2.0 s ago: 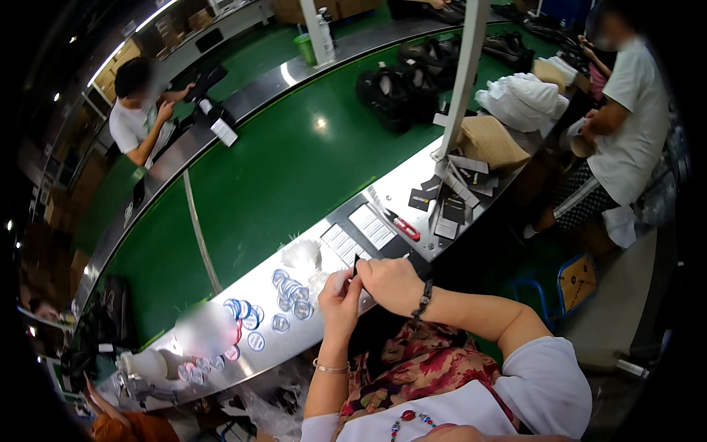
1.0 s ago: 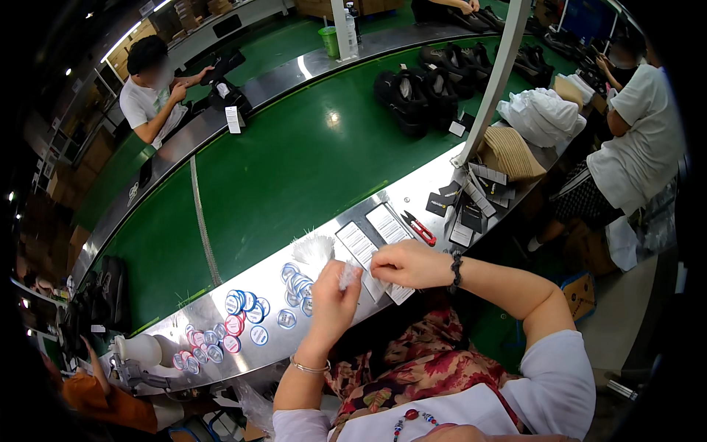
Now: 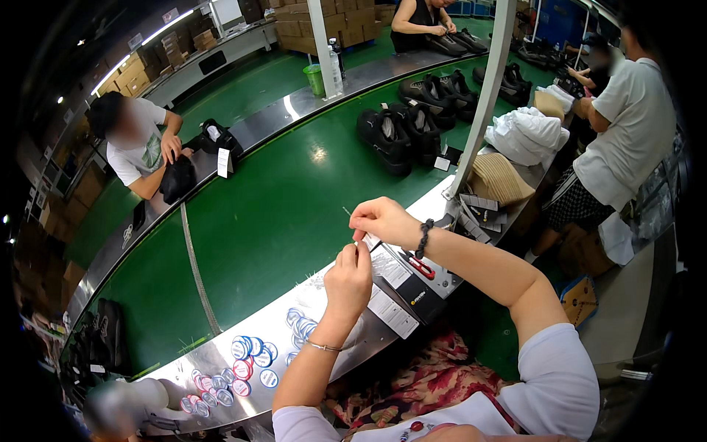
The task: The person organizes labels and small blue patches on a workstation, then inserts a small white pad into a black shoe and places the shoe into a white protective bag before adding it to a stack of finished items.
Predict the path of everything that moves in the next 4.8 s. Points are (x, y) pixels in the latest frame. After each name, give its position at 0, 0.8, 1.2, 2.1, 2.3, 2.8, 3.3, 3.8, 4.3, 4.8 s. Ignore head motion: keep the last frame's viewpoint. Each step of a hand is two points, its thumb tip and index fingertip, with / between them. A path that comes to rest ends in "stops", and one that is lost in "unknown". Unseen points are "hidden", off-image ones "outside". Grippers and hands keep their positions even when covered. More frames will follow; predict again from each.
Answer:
bundle of clear plastic tag fasteners: (358, 245) (297, 231) (317, 213) (262, 227) (263, 218) (285, 225) (259, 226) (274, 224) (283, 248) (280, 249)
black hang tag: hidden hidden hidden (451, 107) hidden hidden hidden (401, 196) (366, 206) (352, 216)
black and brown shoe: (455, 93) (455, 93) (448, 90) (437, 80) (401, 55) (282, 178) (261, 210) stops
black shoe: (383, 141) (383, 141) (383, 141) (383, 141) (383, 141) (383, 141) (383, 141) (349, 155) (329, 163) (329, 163)
left hand: (358, 261)/(362, 243) (304, 230)/(302, 227) (323, 213)/(323, 212) (277, 225)/(279, 226) (280, 216)/(283, 215) (293, 220)/(302, 230) (266, 230)/(262, 238) (278, 227)/(274, 237) (300, 248)/(303, 248) (301, 246)/(303, 247)
right hand: (354, 222)/(354, 227) (446, 95)/(450, 94) (433, 108)/(435, 107) (442, 71)/(445, 71) (416, 63)/(419, 63) (318, 198)/(322, 196) (343, 213)/(334, 202) (372, 175)/(372, 167) (329, 222)/(328, 218) (315, 238)/(315, 232)

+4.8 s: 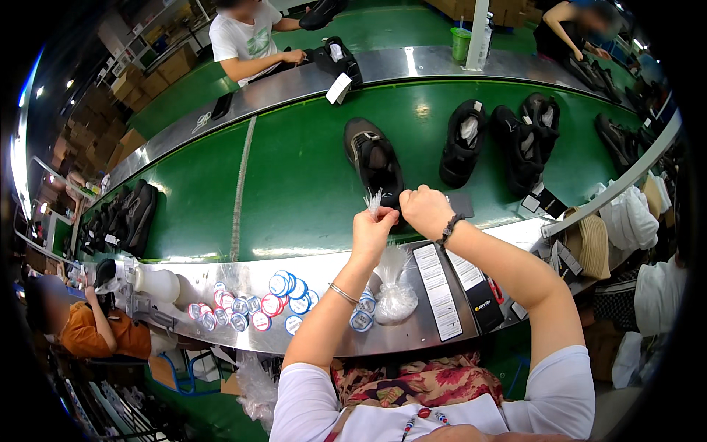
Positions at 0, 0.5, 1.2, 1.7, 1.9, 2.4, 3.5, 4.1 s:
bundle of clear plastic tag fasteners: (373, 203) (347, 200) (369, 196) (358, 197) (355, 197) (324, 192) (324, 194) (270, 201)
black hang tag: (458, 206) (396, 227) (409, 240) (402, 238) (402, 235) (391, 220) (392, 232) (372, 207)
black and brown shoe: (374, 166) (374, 166) (374, 166) (374, 166) (374, 166) (374, 166) (374, 166) (353, 159)
left hand: (397, 211)/(397, 212) (371, 205)/(372, 210) (387, 199)/(385, 199) (375, 204)/(374, 208) (373, 204)/(372, 208) (351, 197)/(354, 199) (353, 211)/(354, 192) (294, 199)/(295, 196)
right hand: (412, 208)/(415, 202) (398, 189)/(396, 180) (372, 164)/(374, 170) (381, 184)/(382, 187) (373, 188)/(370, 190) (363, 188)/(363, 187) (356, 214)/(358, 204) (346, 175)/(354, 170)

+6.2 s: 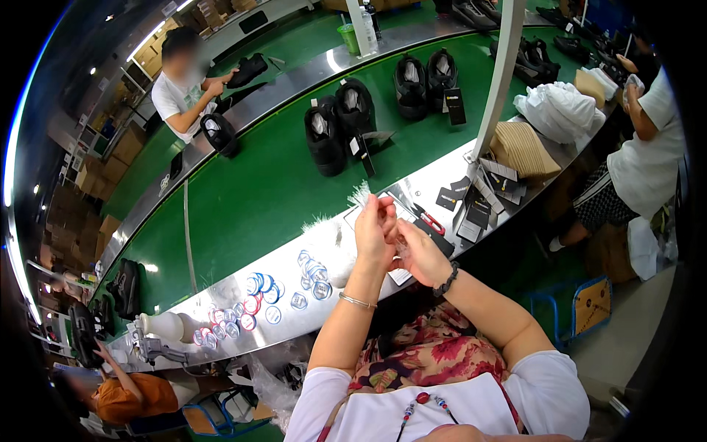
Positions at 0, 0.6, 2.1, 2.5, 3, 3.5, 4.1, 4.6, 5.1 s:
bundle of clear plastic tag fasteners: (362, 197) (339, 212) hidden hidden hidden hidden hidden hidden hidden
blue stool with wooden seat: (591, 306) (591, 306) (591, 306) (591, 306) (591, 306) (591, 306) (591, 306) (587, 308) (607, 296)
left hand: (371, 195)/(389, 200) (344, 210)/(365, 214) (442, 244)/(436, 220) (425, 251)/(422, 230) (435, 225)/(438, 214) (417, 215)/(417, 208) (481, 227)/(486, 222) (535, 250)/(539, 246) (583, 294)/(581, 277)
right hand: (404, 224)/(386, 229) (394, 261)/(390, 257) (453, 218)/(452, 221) (447, 230)/(451, 232) (445, 231)/(448, 229) (444, 255)/(448, 245) (551, 318)/(552, 318) (580, 328)/(578, 336) (603, 312)/(606, 314)

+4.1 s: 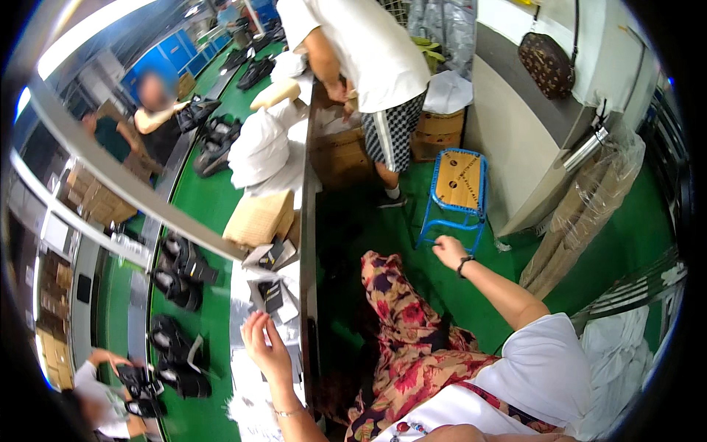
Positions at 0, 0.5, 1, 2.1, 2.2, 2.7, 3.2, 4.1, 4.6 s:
blue stool with wooden seat: (458, 182) (459, 187) (453, 181) (458, 192) (459, 192) (452, 209) (396, 261) (387, 262) (387, 262)
stack of white tissue paper: (447, 93) (447, 93) (447, 93) (435, 90) (440, 89) (442, 142) (369, 218) (349, 245) (344, 250)
left hand: (269, 323)/(267, 318) (342, 259)/(341, 253) (441, 189)/(425, 184) (447, 197)/(430, 200) (448, 197)/(432, 200) (442, 194)/(434, 202) (370, 239)/(368, 239) (339, 288)/(340, 289) (336, 284)/(322, 284)
right hand: (434, 247)/(436, 244) (476, 197)/(484, 199) (471, 168)/(475, 165) (447, 86)/(449, 90) (454, 81)/(456, 84) (460, 154)/(456, 148) (388, 239)/(384, 237) (359, 281)/(358, 280) (358, 281)/(357, 280)

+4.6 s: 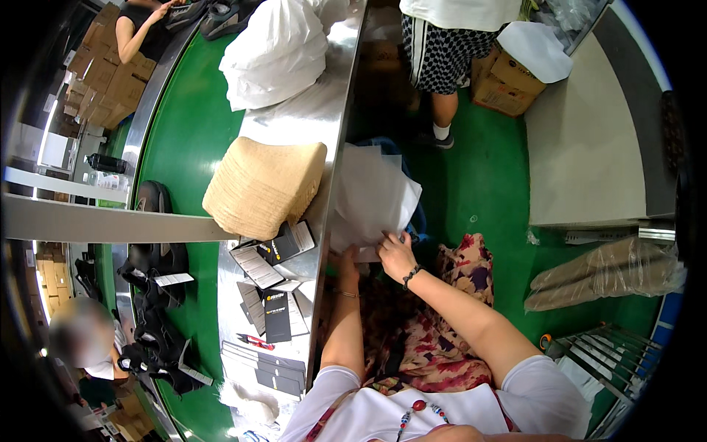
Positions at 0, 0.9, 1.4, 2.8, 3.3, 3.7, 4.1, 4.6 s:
stack of white tissue paper: (373, 199) (385, 221) stops
white tissue paper sheet: hidden (469, 226) (461, 224) hidden hidden hidden (409, 174) (407, 180)
stack of tan cardboard shoe inserts: (265, 187) (265, 187) (265, 187) (244, 169) (252, 157) stops
left hand: (355, 245)/(337, 237) (407, 242)/(395, 220) (393, 238)/(361, 224) (225, 170)/(229, 169) (228, 153)/(236, 162) (235, 163)/(242, 168) (242, 167)/(247, 167) (244, 168)/(252, 170)
right hand: (385, 254)/(383, 251) (506, 204)/(504, 202) (406, 233)/(407, 232) (258, 193)/(249, 156) (251, 165)/(256, 131) (254, 167)/(251, 138) (246, 172)/(251, 145) (246, 165)/(252, 140)

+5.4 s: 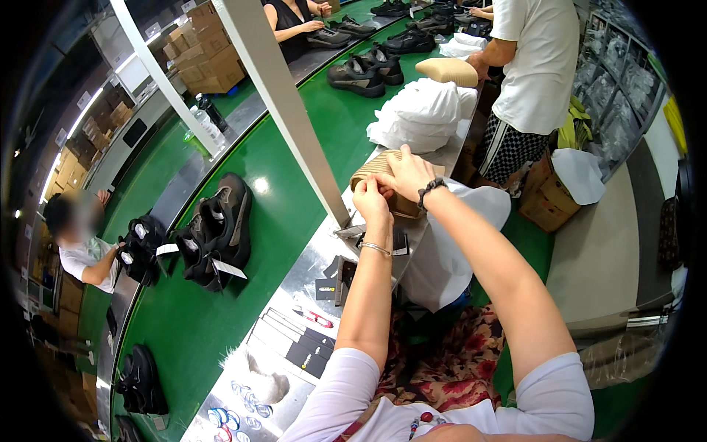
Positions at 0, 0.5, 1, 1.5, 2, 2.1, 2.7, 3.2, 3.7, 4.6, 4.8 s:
white tissue paper sheet: (477, 210) (474, 214) (471, 222) (444, 232) (454, 240) (475, 245) (528, 338) (489, 292) (473, 270) (462, 273) (450, 289)
tan cardboard shoe insert: hidden hidden hidden (374, 203) (353, 214) (367, 220) (460, 268) (436, 268) (426, 244) hidden hidden
stack of tan cardboard shoe inserts: (387, 177) (386, 179) (386, 175) (389, 169) (397, 178) (412, 187) stops
left hand: (367, 174)/(378, 177) (373, 183)/(383, 186) (359, 179)/(373, 181) (365, 192)/(380, 199) (322, 223)/(319, 208) (330, 227)/(325, 196) (433, 230)/(448, 208) (458, 252)/(454, 242) (446, 241)/(437, 242) (420, 232)/(423, 226) (420, 235)/(428, 233)
right hand: (379, 178)/(392, 160) (381, 178)/(395, 161) (378, 181)/(389, 162) (383, 168)/(396, 152) (413, 165)/(420, 147) (467, 177)/(458, 160) (499, 263)/(483, 265) (486, 180)/(487, 157) (486, 243)/(499, 219) (454, 248)/(444, 244) (445, 243)/(452, 230)

